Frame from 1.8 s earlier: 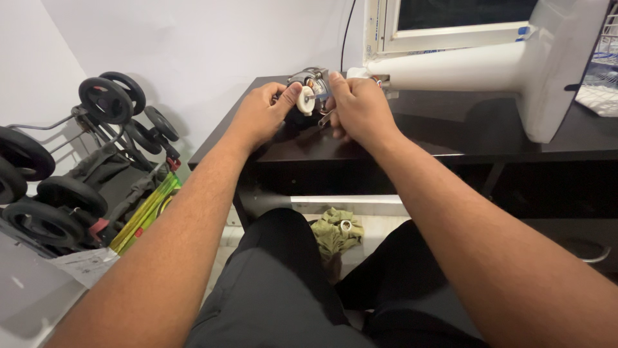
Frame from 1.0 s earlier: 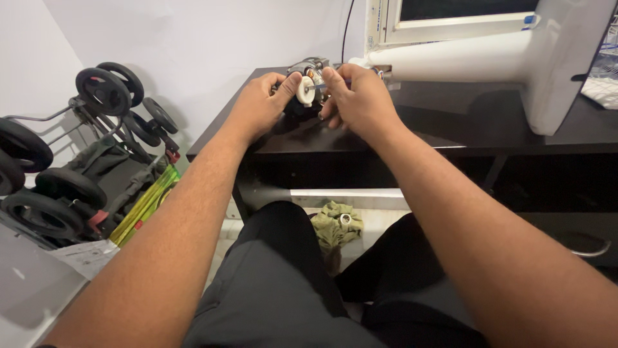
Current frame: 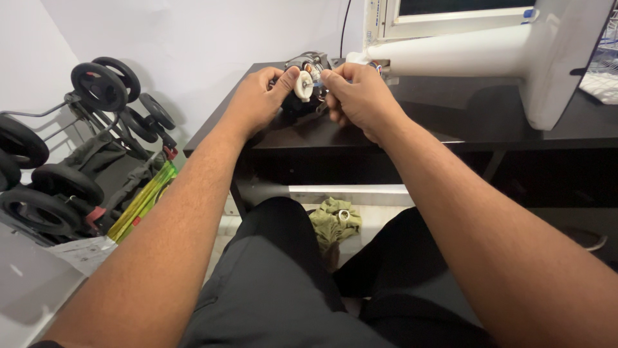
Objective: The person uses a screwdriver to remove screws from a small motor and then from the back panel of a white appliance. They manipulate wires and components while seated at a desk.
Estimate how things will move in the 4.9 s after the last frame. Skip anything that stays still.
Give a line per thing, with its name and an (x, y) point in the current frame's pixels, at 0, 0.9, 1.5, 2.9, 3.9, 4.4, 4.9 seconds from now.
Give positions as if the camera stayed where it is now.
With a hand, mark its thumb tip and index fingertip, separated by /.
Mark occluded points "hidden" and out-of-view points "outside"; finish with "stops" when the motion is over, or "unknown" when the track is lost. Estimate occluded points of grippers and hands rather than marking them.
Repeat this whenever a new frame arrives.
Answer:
right hand: (323, 73)/(327, 90) (321, 81)/(323, 99) (316, 76)/(317, 95) (325, 82)/(322, 104) (329, 87)/(325, 101) (320, 77)/(323, 101) (324, 77)/(330, 102)

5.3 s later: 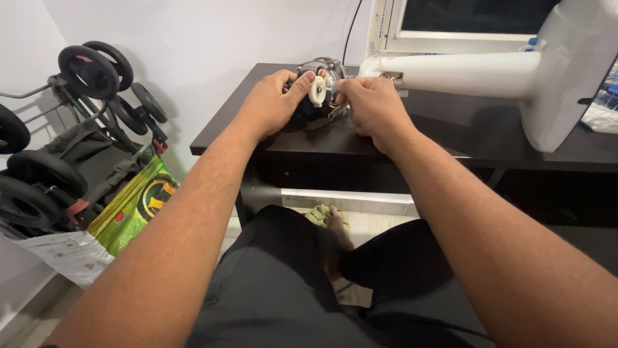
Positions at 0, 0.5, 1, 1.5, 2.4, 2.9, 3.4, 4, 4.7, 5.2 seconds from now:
thin blue screwdriver: (331, 91) (331, 92) (330, 90) (329, 91) hidden hidden hidden hidden hidden (333, 120)
right hand: (339, 83)/(342, 104) (339, 83)/(339, 104) (337, 82)/(336, 103) (337, 84)/(332, 106) (337, 94)/(333, 104) (348, 89)/(336, 87) (318, 87)/(328, 93) stops

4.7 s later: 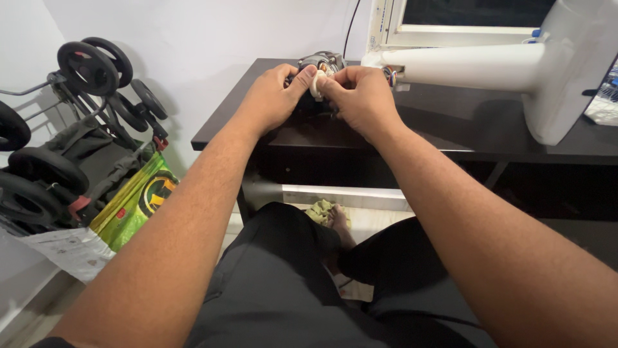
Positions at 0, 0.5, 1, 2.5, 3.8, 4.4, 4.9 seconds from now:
thin blue screwdriver: hidden (335, 116) (332, 113) (330, 112) (364, 128) stops
right hand: (319, 82)/(327, 93) (319, 83)/(326, 90) (319, 81)/(325, 90) (321, 83)/(326, 86) (367, 89)/(373, 102) (474, 101)/(474, 109) unknown

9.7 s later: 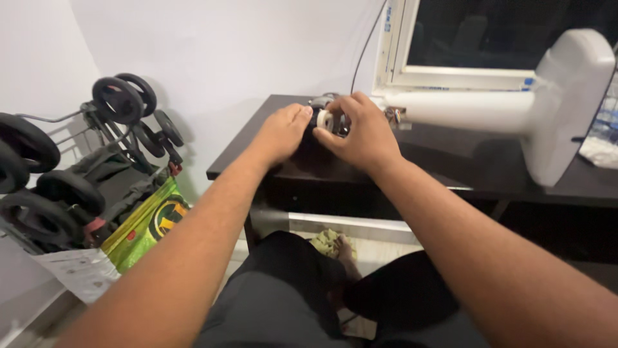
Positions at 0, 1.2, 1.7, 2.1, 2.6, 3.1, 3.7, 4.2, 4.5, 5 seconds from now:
white plastic gear wheel: (324, 121) (326, 119) (336, 115) (351, 104) (359, 101) (374, 110) (588, 141) (617, 161) outside outside
right hand: (318, 133)/(332, 113) (322, 136)/(332, 108) (327, 128)/(335, 104) (345, 117)/(350, 89) (361, 107)/(358, 87) (380, 106)/(380, 96) (590, 150)/(597, 136) outside outside (595, 174)/outside

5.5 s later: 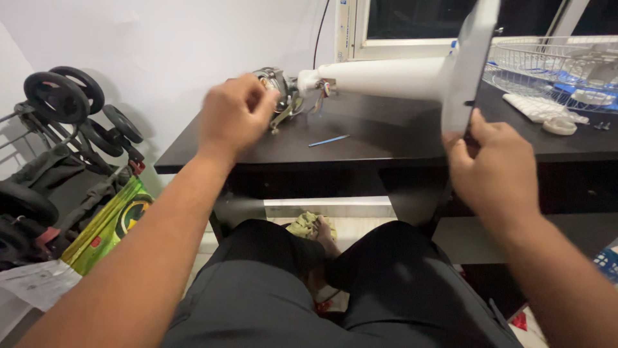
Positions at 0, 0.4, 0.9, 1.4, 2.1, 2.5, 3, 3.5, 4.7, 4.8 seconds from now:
white table fan body with exposed motor: (398, 78) (352, 75) (348, 75) (348, 75) (363, 74) (362, 75) (363, 74) (364, 77) (364, 81) (364, 82)
thin blue screwdriver: (328, 140) (330, 138) (336, 148) (334, 150) (467, 81) (484, 75) (450, 89) (398, 112) (336, 160) (336, 159)
left hand: (274, 98)/(260, 106) (325, 149)/(312, 140) (322, 160)/(325, 156) (323, 145)/(328, 129) (273, 102)/(239, 74) (285, 65)/(286, 77) (355, 123)/(341, 81) (339, 105)/(334, 124) (337, 108)/(323, 142) (338, 108)/(323, 143)
right hand: (449, 133)/(464, 115) (396, 143)/(410, 127) (378, 160)/(402, 130) (341, 153)/(337, 139) (474, 65)/(464, 64) (476, 83)/(471, 91) (461, 109)/(468, 112) (391, 126)/(386, 131) (344, 166)/(321, 172) (343, 164)/(320, 171)

